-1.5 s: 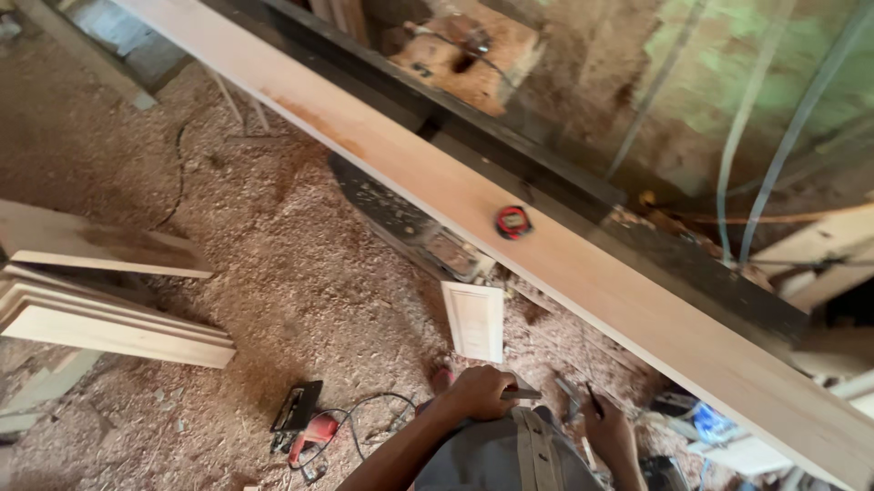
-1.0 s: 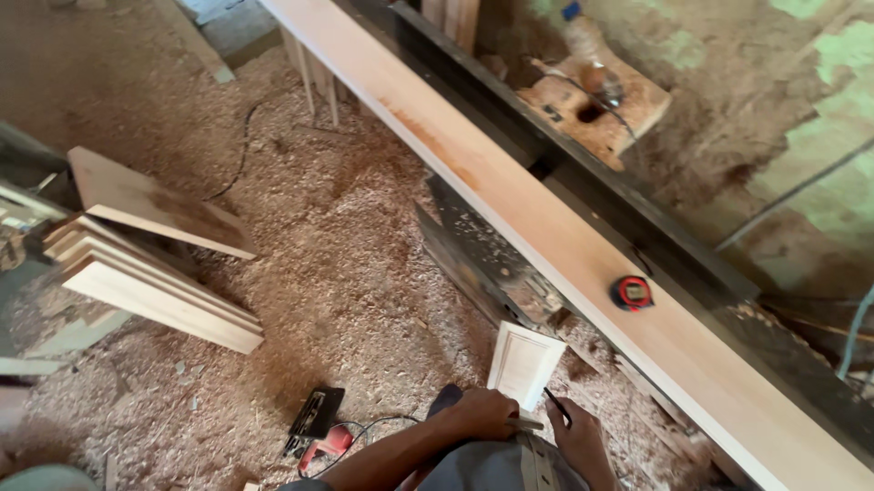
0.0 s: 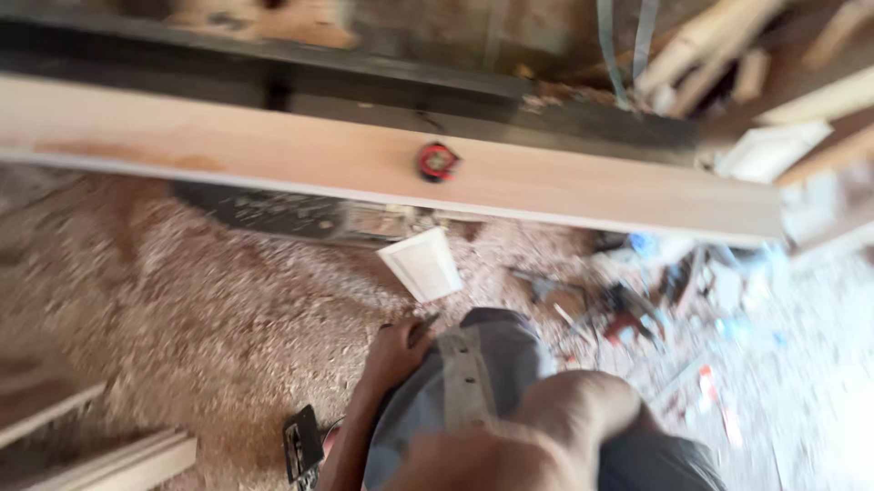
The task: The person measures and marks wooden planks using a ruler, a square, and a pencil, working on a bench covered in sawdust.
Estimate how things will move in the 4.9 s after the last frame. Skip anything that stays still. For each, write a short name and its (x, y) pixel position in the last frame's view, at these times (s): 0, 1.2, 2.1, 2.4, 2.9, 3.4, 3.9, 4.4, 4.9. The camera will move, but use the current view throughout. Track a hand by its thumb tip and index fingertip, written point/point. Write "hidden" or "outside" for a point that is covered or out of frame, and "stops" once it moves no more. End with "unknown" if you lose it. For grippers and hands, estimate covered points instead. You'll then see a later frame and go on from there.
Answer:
metal try square with orange handle: (423, 327) (595, 264) (602, 220) (602, 222) (600, 225) (597, 227) (581, 235) stops
black pencil: hidden (650, 265) (717, 256) (717, 257) (716, 257) (711, 257) (770, 245) (739, 220) (701, 223)
left hand: (427, 338)/(419, 333) (569, 248)/(542, 242) (554, 208)/(529, 199) (563, 216)/(520, 202) (562, 219)/(520, 203) (560, 218)/(516, 207) (564, 218)/(523, 204) stops
right hand: (451, 488)/(437, 463) (655, 267)/(668, 249) (713, 254)/(719, 228) (709, 252)/(717, 229) (704, 250)/(712, 232) (703, 257)/(710, 234) (749, 239)/(732, 247) (711, 212)/(698, 213) (673, 220)/(668, 219)

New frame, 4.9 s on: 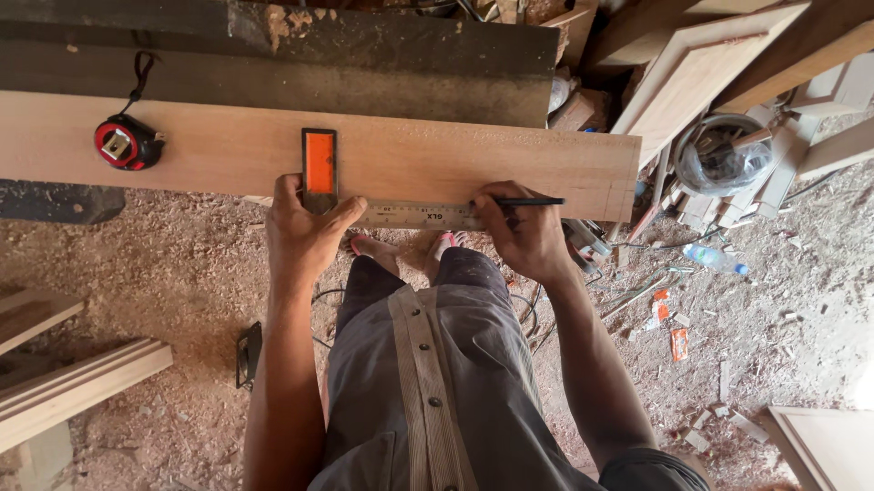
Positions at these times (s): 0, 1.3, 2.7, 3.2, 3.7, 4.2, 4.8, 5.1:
metal try square with orange handle: (391, 214) (394, 214) (398, 212) (355, 203) stops
black pencil: (522, 202) (527, 207) (564, 249) (514, 250) (506, 247) (506, 243) (533, 218) (512, 199)
left hand: (361, 202)/(312, 184) (363, 198)/(317, 183) (362, 196)/(321, 182) (317, 193)/(276, 190) (311, 189)/(270, 183) stops
right hand: (483, 202)/(483, 197) (485, 203)/(485, 199) (546, 214)/(547, 207) (486, 219)/(494, 213) (478, 219)/(484, 211) (479, 220)/(486, 208) (506, 198)/(498, 184) (475, 187)/(472, 179)

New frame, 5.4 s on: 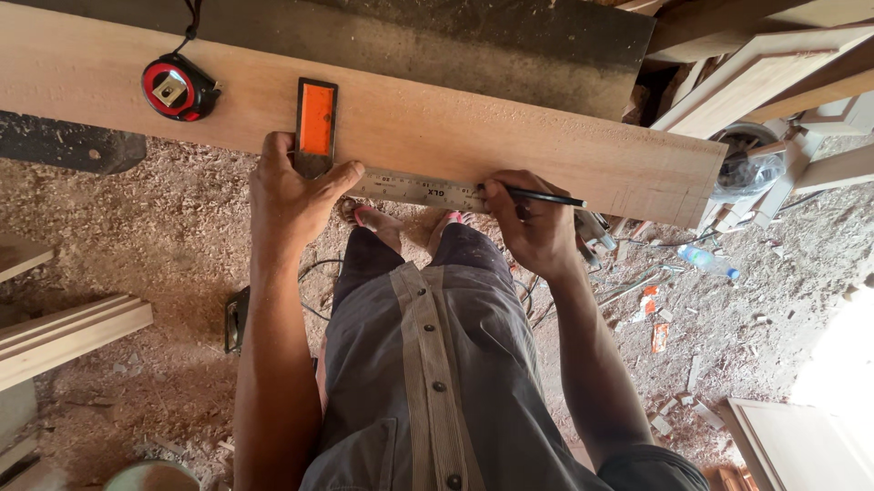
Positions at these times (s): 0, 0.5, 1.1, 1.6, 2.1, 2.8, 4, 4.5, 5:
metal try square with orange handle: (395, 187) (395, 187) (394, 185) (395, 187) (392, 184) (349, 178) stops
black pencil: (535, 195) (531, 193) (531, 191) (529, 195) (578, 202) (523, 246) (528, 241) (516, 193) (493, 189)
left hand: (357, 167)/(311, 153) (360, 167)/(311, 153) (359, 165)/(310, 149) (360, 166)/(309, 149) (351, 163)/(308, 150) (305, 163)/(255, 143) (304, 157)/(256, 136) (306, 159)/(256, 137) (310, 163)/(260, 142)
right hand: (494, 188)/(494, 181) (488, 186)/(487, 179) (488, 185)/(487, 178) (489, 184)/(488, 177) (561, 182)/(552, 174) (495, 218)/(503, 209) (507, 208)/(506, 198) (475, 183)/(473, 179) (449, 182)/(450, 181)

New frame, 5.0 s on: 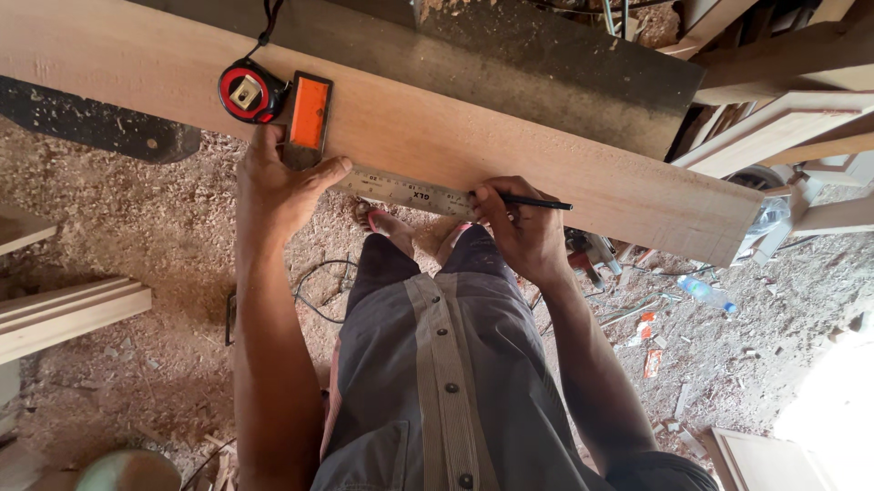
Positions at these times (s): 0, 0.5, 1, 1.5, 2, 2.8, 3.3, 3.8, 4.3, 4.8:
metal try square with orange handle: (382, 187) (382, 187) (383, 186) (384, 186) (392, 186) (392, 186) (389, 185) (395, 197) (414, 315) (424, 331)
black pencil: (524, 200) (508, 196) (509, 190) (526, 200) (526, 200) (523, 202) (519, 204) (624, 210) (602, 298) (479, 286)
left hand: (348, 166)/(302, 143) (350, 165)/(305, 141) (351, 164)/(305, 138) (350, 163)/(308, 138) (360, 165)/(311, 140) (359, 164)/(312, 145) (357, 164)/(311, 142) (347, 173)/(308, 148) (371, 282)/(352, 281) (379, 297)/(365, 291)
right hand: (483, 191)/(483, 190) (469, 187)/(467, 183) (470, 183)/(465, 180) (486, 191)/(482, 186) (487, 190)/(485, 187) (485, 191)/(480, 185) (482, 191)/(479, 185) (607, 188)/(580, 185) (616, 272)/(630, 248) (498, 284)/(500, 232)

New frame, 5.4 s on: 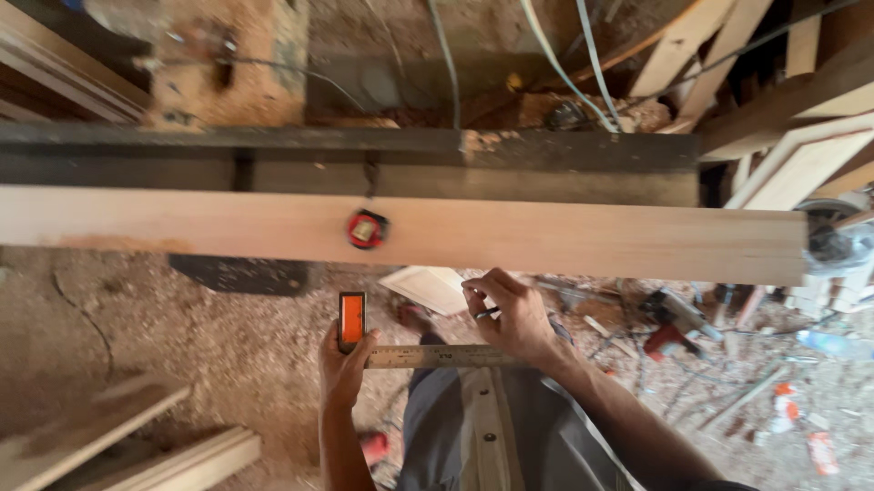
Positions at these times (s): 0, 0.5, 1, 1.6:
metal try square with orange handle: (412, 356) (363, 234) (532, 185) (554, 173)
black pencil: (489, 311) (425, 269) (588, 190) hidden
red and black tape measure: (366, 229) (366, 229) (387, 226) (429, 321)
left hand: (372, 331)/(363, 331) (297, 229)/(311, 211) (403, 235)/(395, 197) (411, 312)/(420, 304)
right hand: (473, 301)/(467, 285) (398, 267)/(429, 245) (566, 181)/(591, 197) (406, 336)/(411, 284)

